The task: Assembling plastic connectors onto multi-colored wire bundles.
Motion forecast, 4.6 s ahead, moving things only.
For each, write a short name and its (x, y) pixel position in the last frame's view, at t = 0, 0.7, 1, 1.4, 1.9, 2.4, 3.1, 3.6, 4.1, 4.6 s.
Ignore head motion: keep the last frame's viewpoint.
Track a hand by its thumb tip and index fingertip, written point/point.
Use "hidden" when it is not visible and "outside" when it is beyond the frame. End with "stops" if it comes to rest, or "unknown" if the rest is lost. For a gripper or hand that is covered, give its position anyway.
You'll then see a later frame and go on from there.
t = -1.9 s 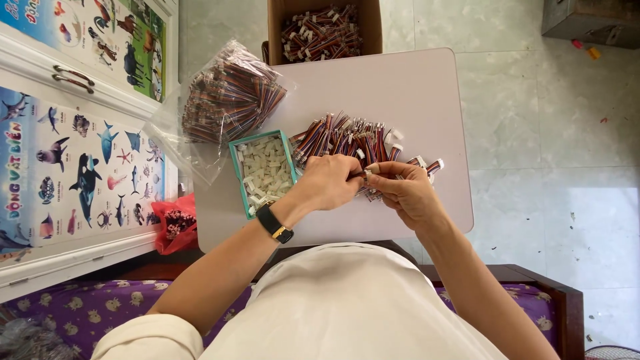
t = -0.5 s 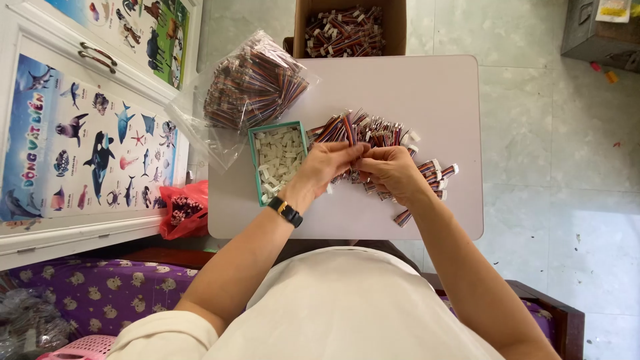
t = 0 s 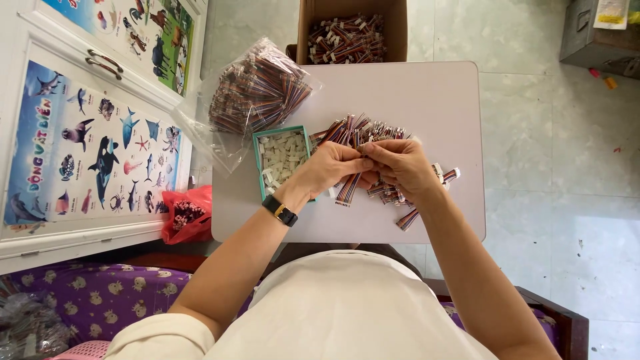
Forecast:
multi-colored wire bundle: (351, 184) (331, 180) (329, 185) (329, 180) (331, 182) (333, 181) (333, 180) (334, 180) (334, 178) (344, 175)
white plastic connector: hidden (355, 158) (355, 165) (357, 168) (364, 169) stops
left hand: (370, 163)/(374, 166) (349, 167)/(351, 172) (350, 174)/(352, 180) (352, 173)/(353, 178) (353, 179)/(354, 182) (355, 179)/(355, 183) (356, 177)/(356, 180) (356, 179)/(356, 182) (355, 178)/(356, 179) (361, 180)/(358, 183)
right hand: (370, 146)/(365, 148) (365, 157)/(355, 148) (362, 177)/(355, 162) (365, 179)/(358, 165) (374, 174)/(366, 160) (376, 172)/(368, 158) (375, 172)/(371, 157) (376, 174)/(372, 157) (373, 173)/(368, 159) (369, 175)/(369, 165)

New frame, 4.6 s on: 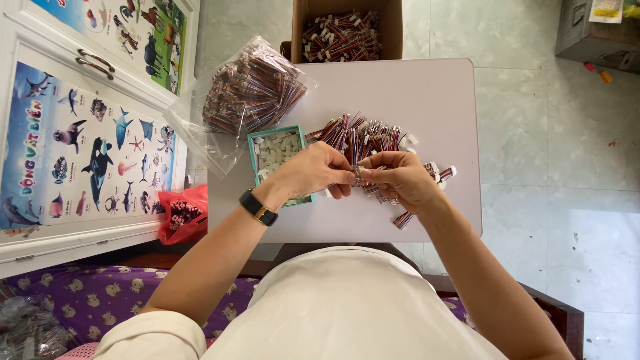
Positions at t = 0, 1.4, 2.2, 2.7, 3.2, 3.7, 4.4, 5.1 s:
multi-colored wire bundle: (340, 177) (349, 171) (368, 177) hidden hidden hidden hidden hidden
bunch of wire bundles with white connectors: (433, 180) (433, 180) (433, 180) (433, 180) (433, 180) (440, 186) (469, 170) (387, 22)
white plastic connector: (360, 172) (366, 169) (387, 176) hidden hidden hidden hidden hidden
left hand: (356, 182)/(353, 184) (352, 176)/(355, 160) (365, 170)/(364, 168) (343, 154)/(335, 166) (351, 162)/(344, 159) (382, 203)/(388, 163) (419, 198)/(424, 183) (363, 67)/(360, 70)
right hand: (365, 176)/(364, 166) (368, 173)/(368, 165) (385, 177)/(386, 171) (391, 163)/(389, 172) (378, 170)/(375, 179) (425, 212)/(428, 230) (427, 210)/(433, 217) (436, 191)/(424, 207)

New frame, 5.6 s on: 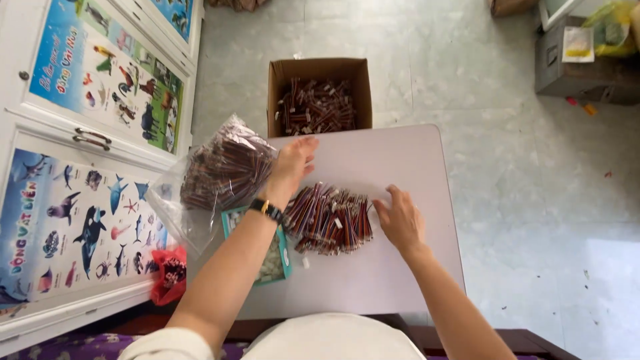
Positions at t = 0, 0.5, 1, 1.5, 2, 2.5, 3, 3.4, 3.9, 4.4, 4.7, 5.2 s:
multi-colored wire bundle: hidden hidden hidden (345, 237) (329, 255) (321, 292) (300, 281) (306, 288) (301, 284) (292, 293) stops
white plastic connector: hidden hidden hidden hidden hidden hidden (333, 241) (339, 265) (331, 269) stops
handful of white connectors: hidden hidden hidden (380, 261) (372, 263) (363, 266) (352, 269) (355, 275) (359, 284) (362, 292) (362, 292) (367, 291)
left hand: (316, 139)/(313, 137) (355, 256)/(359, 230) (331, 230)/(332, 228) (344, 237)/(342, 235) (331, 239)/(338, 237) (334, 273)/(344, 270) (316, 262)/(322, 258) (320, 287)/(325, 289) (318, 288)/(323, 286) (317, 291)/(319, 290) (319, 292)/(320, 291) (322, 292)/(325, 288)
right hand: (376, 201)/(389, 189) (375, 213)/(388, 204) (387, 208)/(392, 208) (376, 234)/(363, 245) (339, 274)/(337, 269) (339, 251)/(337, 248) (351, 256)/(333, 236) (335, 255)/(332, 258) (334, 273)/(326, 261) (341, 276)/(334, 265) stops

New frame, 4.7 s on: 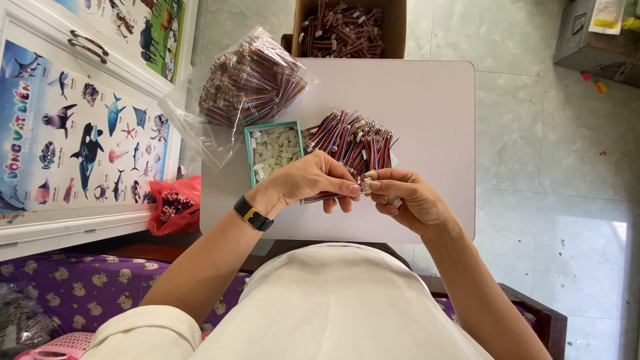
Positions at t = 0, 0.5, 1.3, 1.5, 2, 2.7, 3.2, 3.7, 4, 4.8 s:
multi-colored wire bundle: (330, 194) (330, 193) (346, 183) (347, 181) (357, 183) (390, 187) (390, 187) hidden hidden hidden
multi-colored wire bundle: hidden hidden hidden hidden hidden hidden hidden (363, 158) (360, 164) (347, 198)
white plastic connector: (366, 186) (365, 184) (367, 177) (364, 177) (370, 182) (418, 181) stops
handful of white connectors: (395, 202) (400, 202) hidden hidden hidden hidden hidden hidden hidden (376, 195)
left hand: (358, 192)/(357, 194) (360, 194)/(360, 193) (356, 182)/(354, 194) (357, 184)/(355, 195) (365, 189)/(362, 202) (381, 167)/(354, 170) (367, 165)/(364, 169) (369, 162)/(373, 163) (369, 170)/(372, 168) (366, 181)/(372, 185)
right hand: (375, 186)/(368, 175) (376, 185)/(370, 176) (370, 178)/(369, 172) (365, 181)/(365, 175) (368, 186)/(370, 178) (420, 174)/(425, 175) (371, 177)/(373, 177) (364, 180)/(365, 182) (362, 185)/(362, 186) (379, 162)/(368, 163)

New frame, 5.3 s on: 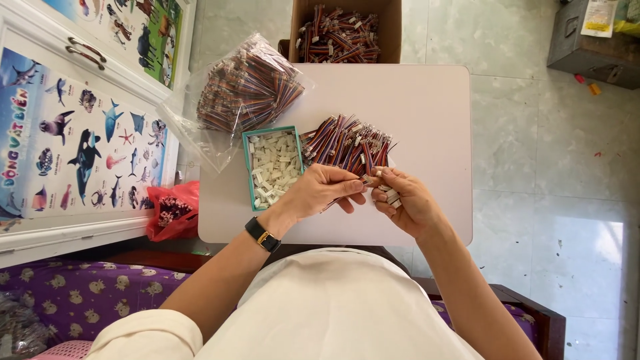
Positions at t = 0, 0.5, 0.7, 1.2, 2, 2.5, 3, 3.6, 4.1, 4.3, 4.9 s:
multi-colored wire bundle: (341, 197) (344, 192) (347, 190) (351, 193) (344, 208) (354, 203) (361, 196) (366, 193) (421, 199) stops
multi-colored wire bundle: hidden hidden hidden hidden hidden hidden hidden hidden hidden (371, 164) (356, 170)
white plastic connector: (377, 173) (367, 186) (370, 189) (372, 189) (375, 199) (373, 197) (369, 195) (372, 190) (416, 195) (433, 197) (433, 197)
left hand: (359, 185)/(365, 186) (361, 190)/(366, 191) (363, 192)/(369, 193) (366, 197)/(371, 198) (364, 206)/(366, 206) (365, 207)/(365, 206) (362, 203)/(362, 211) (362, 199)/(360, 212) (343, 189)/(347, 189) (349, 187)/(350, 185) (356, 156)/(364, 155)
right hand: (387, 170)/(373, 168) (372, 194)/(366, 180) (373, 192)/(368, 181) (375, 198)/(367, 186) (382, 199)/(376, 184) (376, 199)/(373, 187) (367, 200)/(370, 193) (369, 198)/(371, 189) (399, 175)/(407, 176) (365, 179)/(377, 176) (359, 190)/(358, 193)

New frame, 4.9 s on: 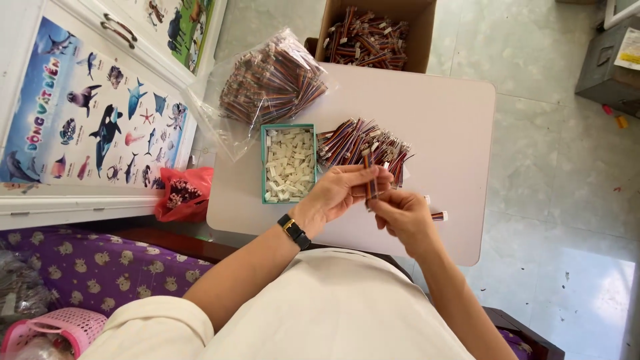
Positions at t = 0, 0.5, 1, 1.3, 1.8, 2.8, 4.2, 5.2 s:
multi-colored wire bundle: (371, 180) (363, 219) (347, 209) (349, 210) (349, 220) (342, 214) (368, 203) (380, 196)
white plastic connector: hidden hidden (377, 184) (373, 190) (377, 201) (379, 208) (383, 200) (394, 196)
handful of white connectors: hidden hidden (390, 212) hidden hidden (410, 228) hidden hidden
left hand: (373, 167)/(381, 166) (382, 201)/(390, 201) (366, 195)/(370, 195) (371, 199)/(374, 198) (372, 211)/(376, 212) (369, 214)/(370, 216) (378, 207)/(377, 221) (381, 201)/(377, 196)
right hand: (373, 201)/(371, 204) (384, 178)/(376, 177) (386, 197)/(374, 179) (382, 189)/(376, 190) (391, 191)/(382, 194) (388, 208)/(381, 197) (383, 202)/(384, 196) (397, 195)/(394, 191)

